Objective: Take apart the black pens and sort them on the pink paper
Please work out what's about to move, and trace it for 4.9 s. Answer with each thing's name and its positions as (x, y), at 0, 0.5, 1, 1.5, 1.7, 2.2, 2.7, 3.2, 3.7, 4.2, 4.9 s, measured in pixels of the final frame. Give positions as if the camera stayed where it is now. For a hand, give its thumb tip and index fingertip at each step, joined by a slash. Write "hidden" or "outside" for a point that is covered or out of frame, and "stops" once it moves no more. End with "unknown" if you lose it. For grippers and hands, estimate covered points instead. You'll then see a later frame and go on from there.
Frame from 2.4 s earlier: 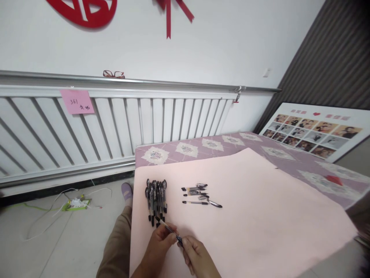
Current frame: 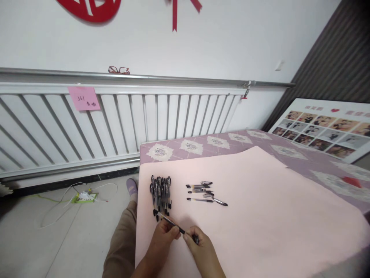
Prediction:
black gel pen with clear barrel: (172, 223) (172, 223) (172, 223) (171, 222) (172, 223) (172, 222) (172, 223) (174, 225) (203, 210) (206, 206) (204, 203)
clear pen cap with black clip: (195, 239) (196, 238) (196, 238) (197, 238) (197, 237) (196, 237) (197, 237) (198, 240) (223, 219) (224, 215) (229, 213)
right hand: (185, 233)/(188, 240) (185, 233)/(187, 238) (186, 232)/(187, 234) (186, 231)/(186, 231) (186, 229)/(187, 239) (187, 234)/(188, 236) (187, 232)/(186, 235) (190, 233)/(187, 236) (219, 217)/(215, 216) (221, 212)/(217, 210) (219, 209)/(214, 205)

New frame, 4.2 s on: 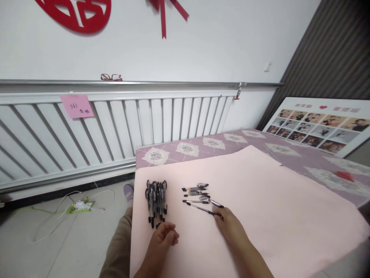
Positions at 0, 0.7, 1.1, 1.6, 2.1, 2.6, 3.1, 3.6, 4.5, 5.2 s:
black gel pen with clear barrel: (202, 209) (200, 206) (201, 207) (200, 206) (199, 205) (210, 210) (213, 211) (214, 212) (209, 211) (209, 210)
clear pen cap with black clip: (221, 217) (226, 215) (229, 214) (214, 216) (206, 217) (206, 217) hidden hidden (203, 217) (202, 213)
left hand: (173, 230)/(174, 228) (173, 230)/(174, 227) (174, 229)/(174, 227) (174, 230)/(175, 227) (178, 233)/(178, 230) (210, 213)/(214, 211) (214, 212)/(216, 214) (213, 211)/(215, 213) (208, 216)/(211, 215) (208, 213)/(210, 212)
right hand: (217, 215)/(213, 213) (215, 211)/(210, 207) (221, 209)/(222, 205) (212, 212)/(207, 205) (216, 208)/(211, 206) (220, 213)/(214, 210) (222, 213)/(216, 211) (225, 213)/(222, 216) (220, 214)/(216, 211) (221, 209)/(217, 207)

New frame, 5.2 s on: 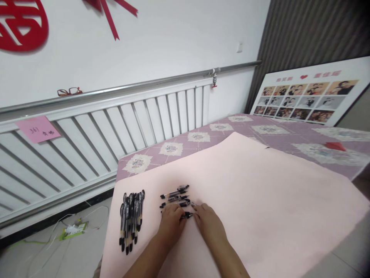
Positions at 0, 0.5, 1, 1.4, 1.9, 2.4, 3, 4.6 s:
black gel pen with clear barrel: (187, 214) (187, 213) (187, 213) (187, 213) (187, 213) (187, 213) (180, 213) (168, 213)
clear pen cap with black clip: (184, 217) (184, 217) (184, 216) (184, 217) (185, 216) (185, 216) (183, 216) (172, 218)
left hand: (183, 219)/(186, 217) (183, 219)/(185, 215) (183, 219)/(186, 215) (183, 219)/(186, 214) (182, 218)/(186, 214) (182, 219)/(186, 214) (176, 230)/(181, 224) (129, 264)/(132, 259)
right hand: (197, 212)/(194, 210) (203, 210)/(199, 206) (205, 207)/(202, 206) (205, 207)/(202, 207) (204, 206)/(202, 207) (201, 206)/(197, 204) (202, 207)/(199, 203) (138, 234)/(142, 223)

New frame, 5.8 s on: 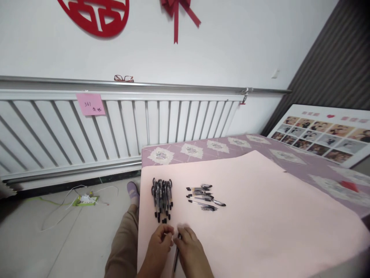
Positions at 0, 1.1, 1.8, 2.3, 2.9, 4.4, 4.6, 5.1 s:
black gel pen with clear barrel: (176, 255) (176, 235) (174, 233) (172, 232) (172, 231) (171, 232) (171, 233) (165, 229)
clear pen cap with black clip: (179, 236) (189, 247) (192, 248) (195, 249) stops
left hand: (171, 233)/(173, 231) (183, 237)/(180, 239) (175, 229)/(174, 230) (179, 233)/(176, 234) (179, 232)/(176, 233) (179, 233)/(174, 232) (183, 240)/(177, 234) (179, 234)/(172, 231)
right hand: (181, 245)/(172, 238) (186, 246)/(184, 254) (190, 239)/(189, 248) (186, 241)/(188, 251) (185, 242)/(187, 246) (187, 243)/(189, 248) (185, 244)/(187, 249) (187, 243)/(190, 248)

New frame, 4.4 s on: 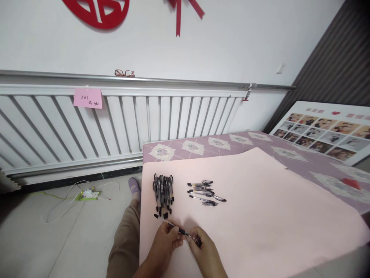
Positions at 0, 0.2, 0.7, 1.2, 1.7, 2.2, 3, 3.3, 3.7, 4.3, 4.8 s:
black gel pen with clear barrel: (173, 225) (173, 227) (167, 222) (166, 222) (166, 226) (193, 218) (214, 212) (214, 210) (212, 207) (210, 206) (206, 206)
clear pen cap with black clip: (197, 241) (195, 241) (197, 241) (197, 241) (193, 239) (218, 239) (225, 222) (227, 217) (229, 210) (229, 210) (220, 208)
left hand: (180, 227)/(176, 226) (185, 233)/(179, 228) (180, 227)/(174, 224) (179, 226)/(174, 224) (183, 232)/(177, 231) (204, 233)/(201, 223) (210, 207)/(214, 205) (212, 205)/(213, 202) (211, 203)/(211, 201) (206, 204)/(209, 203) (197, 222)/(202, 224)
right hand: (188, 236)/(190, 241) (187, 237)/(188, 242) (189, 236)/(191, 241) (190, 234)/(189, 238) (187, 235)/(186, 240) (209, 231)/(210, 238) (233, 215)/(230, 217) (230, 212)/(225, 213) (227, 210)/(224, 209) (227, 208)/(224, 207) (217, 208)/(216, 207)

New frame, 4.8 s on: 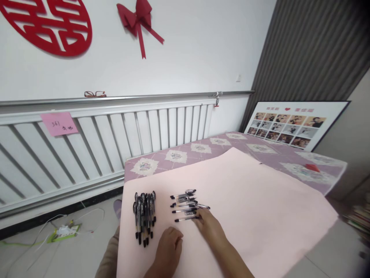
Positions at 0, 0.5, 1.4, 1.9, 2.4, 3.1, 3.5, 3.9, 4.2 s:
capped black gel pen: hidden hidden hidden hidden (152, 206) (152, 208) (156, 214) (163, 233) (167, 242)
left hand: (178, 240)/(183, 240) (176, 239)/(182, 240) (176, 239)/(183, 240) (174, 236)/(181, 236) (155, 243)/(159, 245) (152, 243)/(154, 243) (153, 243)/(155, 242) (164, 246)/(168, 240) (169, 255)/(174, 252)
right hand: (198, 218)/(197, 218) (205, 221)/(203, 210) (199, 223)/(196, 222) (187, 226)/(185, 228) (164, 226)/(161, 222) (153, 226)/(153, 211) (160, 226)/(163, 214) (164, 257)/(168, 246) (172, 249)/(173, 250)

